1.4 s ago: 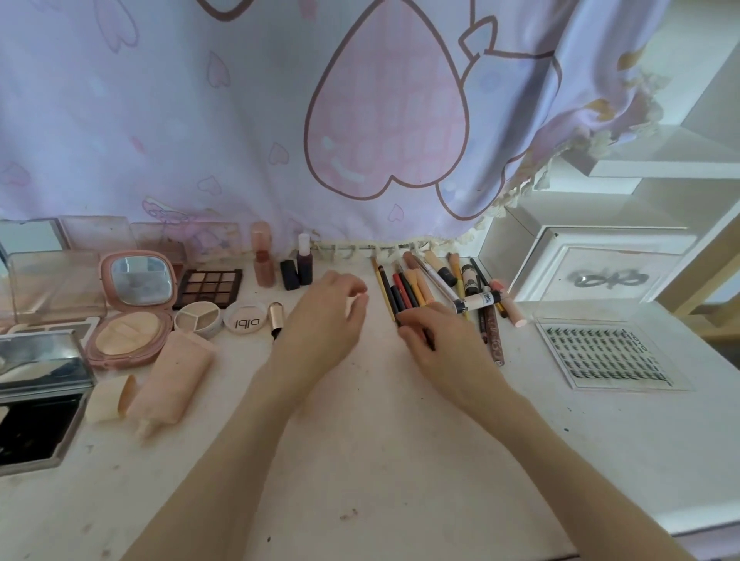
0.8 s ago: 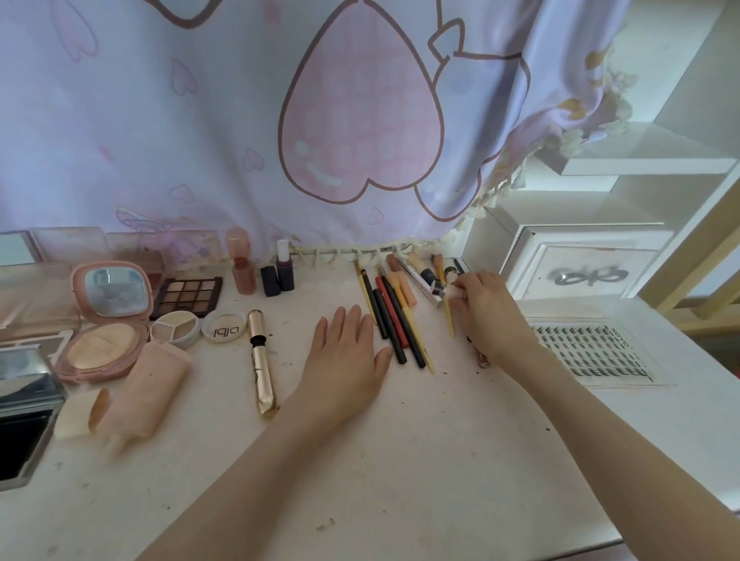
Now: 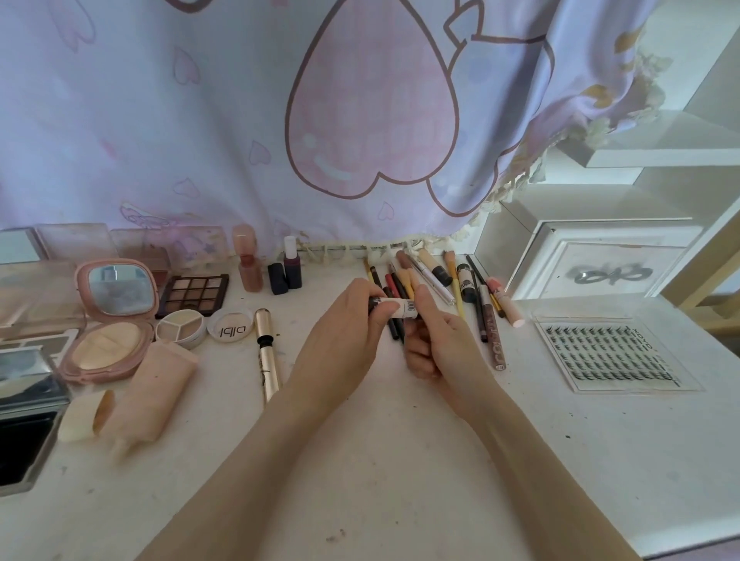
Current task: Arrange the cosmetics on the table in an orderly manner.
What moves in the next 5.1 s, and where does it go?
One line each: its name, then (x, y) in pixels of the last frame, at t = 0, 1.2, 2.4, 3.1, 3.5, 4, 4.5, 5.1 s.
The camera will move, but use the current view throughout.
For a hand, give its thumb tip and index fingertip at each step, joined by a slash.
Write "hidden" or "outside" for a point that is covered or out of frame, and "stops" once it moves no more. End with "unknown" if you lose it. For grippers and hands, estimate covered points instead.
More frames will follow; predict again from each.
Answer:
pale pink tube with black ends: (395, 308) (398, 314) (396, 318) (390, 289) (393, 280) (323, 256) (313, 260) (313, 260)
left hand: (391, 295)/(384, 304) (387, 291)/(381, 332) (407, 328)/(387, 316) (381, 313)/(385, 297) (372, 303)/(375, 293) (351, 333)/(333, 296) stops
right hand: (412, 285)/(412, 333) (415, 287)/(418, 333) (418, 298)/(400, 287) (407, 303)/(403, 280) (385, 292)/(391, 298) (322, 263)/(324, 258) (324, 274)/(323, 257) (484, 319)/(490, 308)

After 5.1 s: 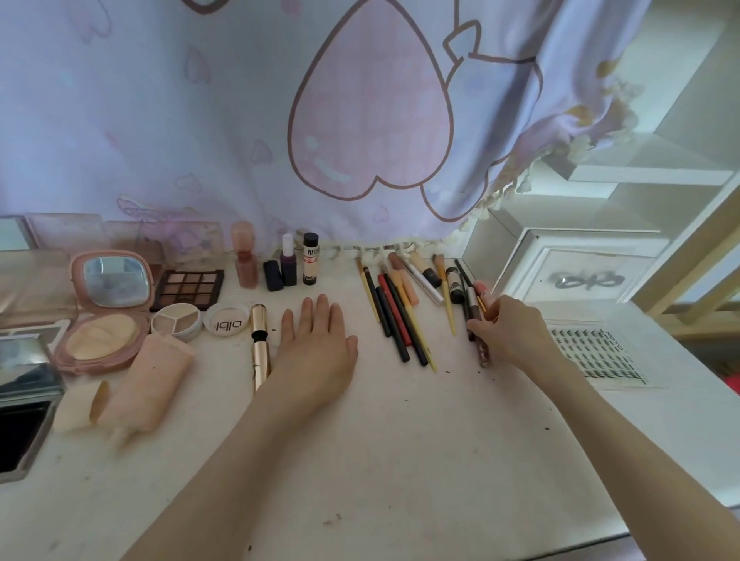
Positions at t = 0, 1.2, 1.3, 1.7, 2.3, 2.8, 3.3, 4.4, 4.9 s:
brown lip gloss with white cap: (478, 330) (410, 328) (404, 333) (416, 321) (413, 331) (408, 331) (409, 329) (282, 358) (283, 345)
left hand: (349, 330)/(332, 296) (390, 302)/(382, 329) (371, 291)/(354, 326) (392, 315)/(403, 303) (382, 296)/(384, 311) (377, 295)/(381, 306) (373, 288)/(378, 296) (250, 244)/(270, 246) (283, 256)/(298, 257)
right hand: (472, 319)/(478, 309) (410, 342)/(410, 368) (398, 345)/(399, 360) (417, 325)/(424, 344) (414, 342)/(413, 349) (411, 343)/(410, 348) (415, 344)/(406, 350) (279, 343)/(286, 348) (302, 342)/(288, 333)

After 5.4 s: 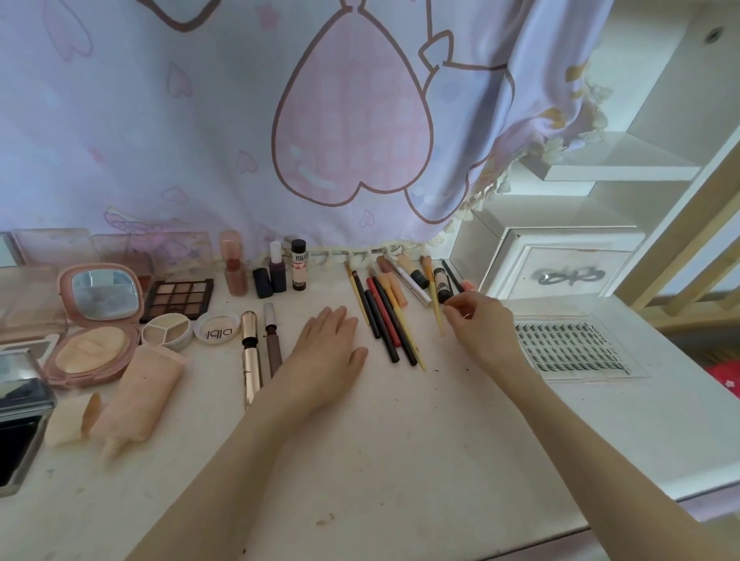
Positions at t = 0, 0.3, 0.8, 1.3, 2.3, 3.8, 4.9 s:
pink lip balm tube: (471, 288) (473, 291) (466, 288) (366, 290) (352, 298) (377, 285) (324, 265)
small pink cap: hidden hidden hidden (384, 287) (362, 309) hidden (346, 262)
left hand: (361, 338)/(354, 303) (362, 339)/(356, 304) (362, 336)/(357, 301) (371, 298)/(364, 287) (345, 283)/(354, 278) (356, 295)/(350, 296) (349, 331)/(342, 299)
right hand: (449, 305)/(445, 303) (471, 299)/(479, 294) (485, 300)/(490, 298) (386, 271)/(375, 280) (359, 309)/(349, 313) (367, 288)/(357, 301) (325, 272)/(347, 284)

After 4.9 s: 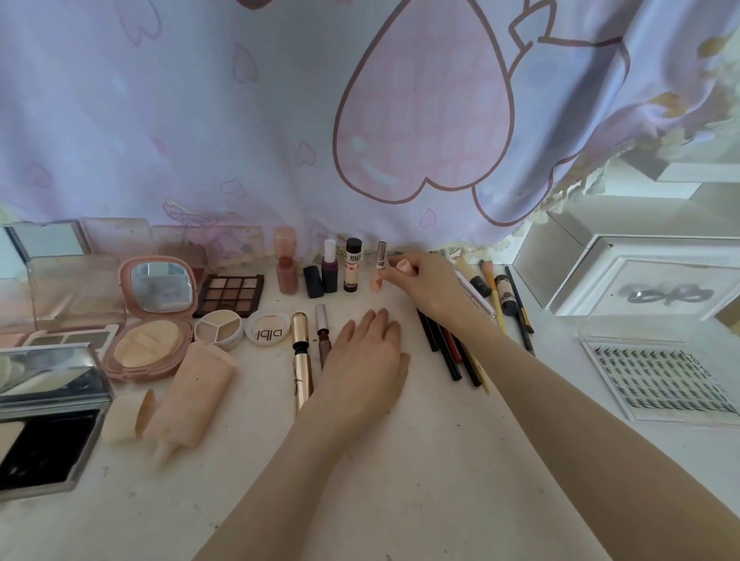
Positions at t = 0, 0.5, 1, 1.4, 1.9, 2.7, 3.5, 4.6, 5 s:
small pink cap: (405, 266) (405, 272) (396, 280) (389, 285) stops
pale pink tube with black ends: (506, 295) (506, 295) (506, 295) (506, 295) (507, 291) (468, 262) (418, 330) (424, 315) (422, 313)
left hand: (405, 342)/(397, 306) (405, 343)/(397, 304) (404, 342)/(398, 306) (403, 343)/(397, 306) (404, 344)/(398, 306) (407, 328)/(396, 273) (389, 300)/(383, 321) (417, 297)/(408, 323) (430, 317)/(410, 308)
right hand: (380, 275)/(402, 289) (390, 281)/(393, 268) (392, 284)/(397, 279) (408, 268)/(399, 257) (505, 290)/(520, 303) (484, 271)/(483, 284) (427, 301)/(438, 335) (441, 297)/(435, 304) (445, 297)/(437, 300)

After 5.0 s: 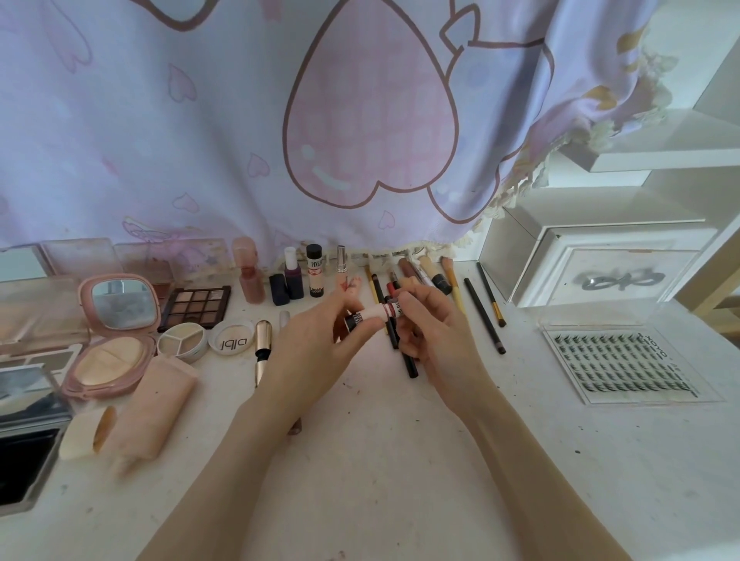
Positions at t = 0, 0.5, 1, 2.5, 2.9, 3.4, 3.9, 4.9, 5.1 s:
pale pink tube with black ends: (376, 313) (390, 309) (382, 298) (305, 287) stops
beige concealer with black cap: (435, 275) (435, 275) (435, 275) (435, 275) (435, 275) (431, 272) (423, 278) (392, 327) (393, 326)
left hand: (383, 317)/(366, 309) (383, 324)/(378, 312) (366, 310)/(376, 311) (385, 373)/(368, 323) (378, 356)/(376, 316) (379, 356)/(376, 316) (388, 331)/(362, 268) (411, 337)/(385, 314) (387, 318)/(384, 315)
right hand: (397, 296)/(389, 299) (404, 297)/(404, 274) (383, 303)/(374, 303) (318, 294)/(319, 280) (451, 290)/(452, 293) (444, 278)/(455, 288) (442, 268)/(439, 279) (408, 295)/(425, 344) (407, 303)/(410, 334)

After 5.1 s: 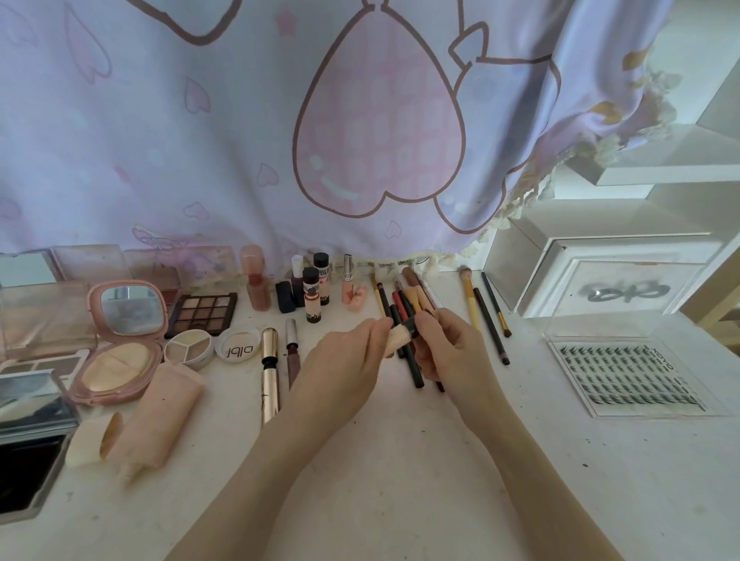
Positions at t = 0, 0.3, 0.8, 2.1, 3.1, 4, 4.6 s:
beige concealer with black cap: (400, 335) (398, 339) (408, 340) (395, 284) (336, 292) stops
slim white cosmetic pen: (429, 294) (429, 294) (429, 294) hidden hidden (448, 278) (404, 313)
left hand: (394, 327)/(391, 325) (412, 342)/(394, 323) (409, 350)/(410, 336) (385, 360)/(367, 322) (381, 375)/(362, 328) (380, 369)/(368, 326) (362, 292)/(371, 310)
right hand: (414, 312)/(417, 344) (413, 311)/(422, 340) (420, 312)/(414, 316) (395, 293)/(396, 291) (395, 285)/(390, 281) (468, 278)/(462, 274) (433, 294)/(426, 320)

